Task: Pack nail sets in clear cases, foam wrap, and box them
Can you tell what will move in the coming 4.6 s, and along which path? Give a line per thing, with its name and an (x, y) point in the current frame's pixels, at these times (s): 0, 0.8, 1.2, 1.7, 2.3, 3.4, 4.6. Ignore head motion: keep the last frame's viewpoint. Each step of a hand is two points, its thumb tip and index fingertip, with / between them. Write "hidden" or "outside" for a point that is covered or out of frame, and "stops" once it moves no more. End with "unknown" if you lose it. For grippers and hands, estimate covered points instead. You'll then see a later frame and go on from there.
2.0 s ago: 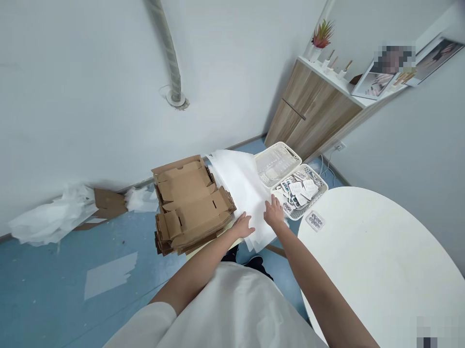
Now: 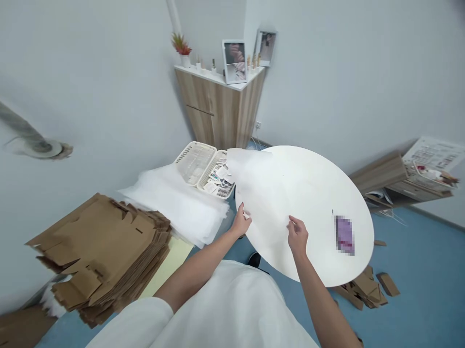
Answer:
white foam wrap sheet: (265, 189) (293, 212) (290, 214) (288, 214) (287, 213) (287, 213) (289, 217)
clear case with nail set: (246, 189) (246, 189) (246, 189) (246, 189) (245, 189) (289, 222) (291, 236)
left hand: (251, 219)/(243, 202) (276, 226)/(270, 211) (285, 244)/(286, 229) (281, 243)/(281, 228) (249, 201)/(241, 189) (281, 233)/(282, 218) (284, 255)/(286, 253)
right hand: (292, 224)/(290, 218) (310, 254)/(309, 247) (305, 255)/(305, 242) (303, 252)/(302, 240) (266, 208)/(267, 200) (299, 238)/(297, 227) (303, 257)/(299, 258)

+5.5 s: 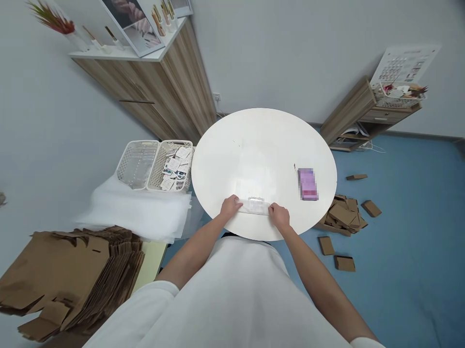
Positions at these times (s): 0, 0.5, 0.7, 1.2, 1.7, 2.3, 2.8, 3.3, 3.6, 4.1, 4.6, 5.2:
white foam wrap sheet: (254, 184) (258, 184) (257, 183) (257, 191) (257, 185) (257, 185) (256, 186) (257, 193) (256, 192) (256, 191) (256, 193) (257, 196)
left hand: (242, 204)/(239, 201) (245, 206)/(250, 206) (247, 214)/(252, 208) (253, 216)/(255, 209) (252, 206)/(254, 204) (241, 199)/(243, 195) (255, 212)/(258, 198) (258, 207)/(257, 208) (250, 200)/(249, 199) (242, 197)/(239, 196) (252, 210)/(255, 197) (252, 206)/(252, 204)
right hand: (272, 207)/(271, 212) (269, 210)/(263, 208) (266, 214)/(263, 210) (263, 216)/(263, 211) (266, 200)/(266, 203) (275, 197)/(274, 194) (266, 212)/(261, 202) (265, 208)/(264, 208) (266, 197)/(264, 199) (274, 198)/(274, 193) (263, 209)/(259, 200) (264, 205)/(263, 205)

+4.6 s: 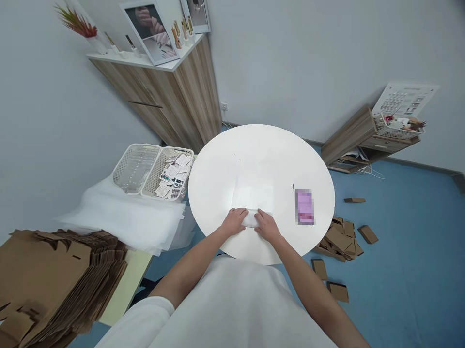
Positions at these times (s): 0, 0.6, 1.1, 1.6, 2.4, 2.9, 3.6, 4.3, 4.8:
white foam wrap sheet: (252, 209) (252, 213) (246, 212) (250, 214) (245, 209) (240, 209) (237, 212) stops
left hand: (246, 229)/(250, 214) (246, 225)/(246, 222) (231, 215)/(229, 213) (241, 236)/(250, 224) (240, 241)/(251, 225) (229, 230)/(222, 213) (228, 224)/(227, 223) (230, 228)/(236, 223) (232, 228)/(237, 218)
right hand: (257, 228)/(254, 218) (258, 225)/(258, 224) (259, 220)/(259, 216) (261, 230)/(270, 221) (252, 221)/(251, 217) (247, 227)/(250, 213) (236, 229)/(239, 217) (239, 221)/(240, 217) (234, 237)/(235, 218)

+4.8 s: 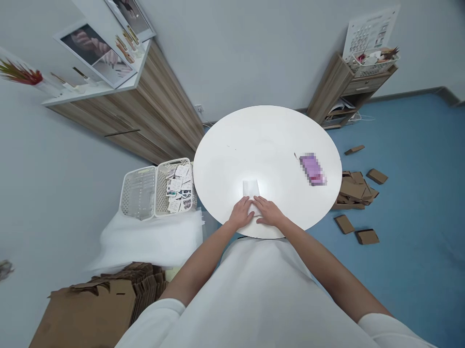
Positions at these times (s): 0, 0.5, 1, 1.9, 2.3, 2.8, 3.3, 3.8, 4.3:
white foam wrap sheet: (251, 198) (256, 213) (256, 205) (255, 202) (254, 204) (214, 183) (207, 179) stops
left hand: (253, 213)/(253, 202) (256, 228)/(257, 215) (251, 207)/(247, 204) (249, 207)/(247, 202) (248, 216)/(247, 205) (213, 201)/(209, 190) (209, 195)/(201, 183) (209, 195)/(201, 183) (214, 216)/(212, 206)
right hand: (257, 221)/(251, 203) (262, 225)/(258, 216) (259, 200)/(262, 205) (265, 209)/(262, 201) (264, 210)/(260, 204) (222, 189)/(220, 185) (215, 184)/(213, 180) (214, 185)/(214, 180) (230, 206)/(229, 200)

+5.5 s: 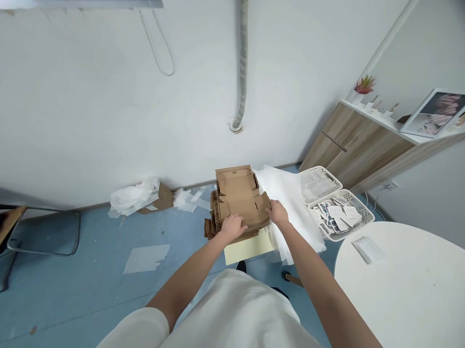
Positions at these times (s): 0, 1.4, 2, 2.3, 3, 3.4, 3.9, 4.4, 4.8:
brown cardboard mailer box: (243, 203) (255, 201) (312, 236) (378, 300) outside outside outside outside outside
left hand: (246, 227)/(243, 223) (251, 229)/(255, 230) (284, 245)/(274, 226) (329, 285)/(332, 279) (372, 311)/(369, 309) (378, 312)/(375, 289) (372, 344)/outside outside outside
right hand: (269, 209)/(268, 203) (278, 211)/(280, 207) (357, 273)/(354, 258) outside outside outside outside outside outside

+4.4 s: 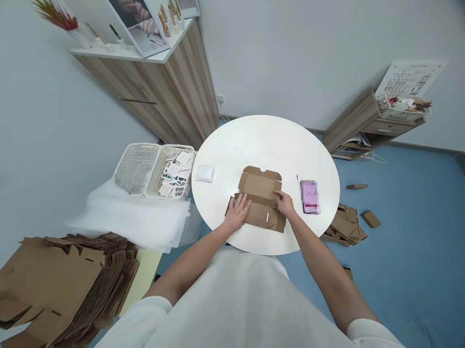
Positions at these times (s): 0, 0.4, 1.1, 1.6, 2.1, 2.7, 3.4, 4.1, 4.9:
left hand: (243, 222)/(251, 201) (243, 219)/(254, 197) (225, 222)/(221, 203) (228, 212)/(228, 204) (229, 211)/(227, 207) (234, 211)/(232, 207) (242, 223)/(236, 198) (244, 227)/(241, 199) (248, 222)/(240, 201)
right hand: (277, 198)/(273, 192) (276, 201)/(274, 193) (262, 224)/(260, 201) (259, 224)/(257, 199) (259, 224)/(256, 201) (255, 230)/(254, 202) (256, 229)/(253, 202) (277, 217)/(282, 209) (273, 216)/(273, 211)

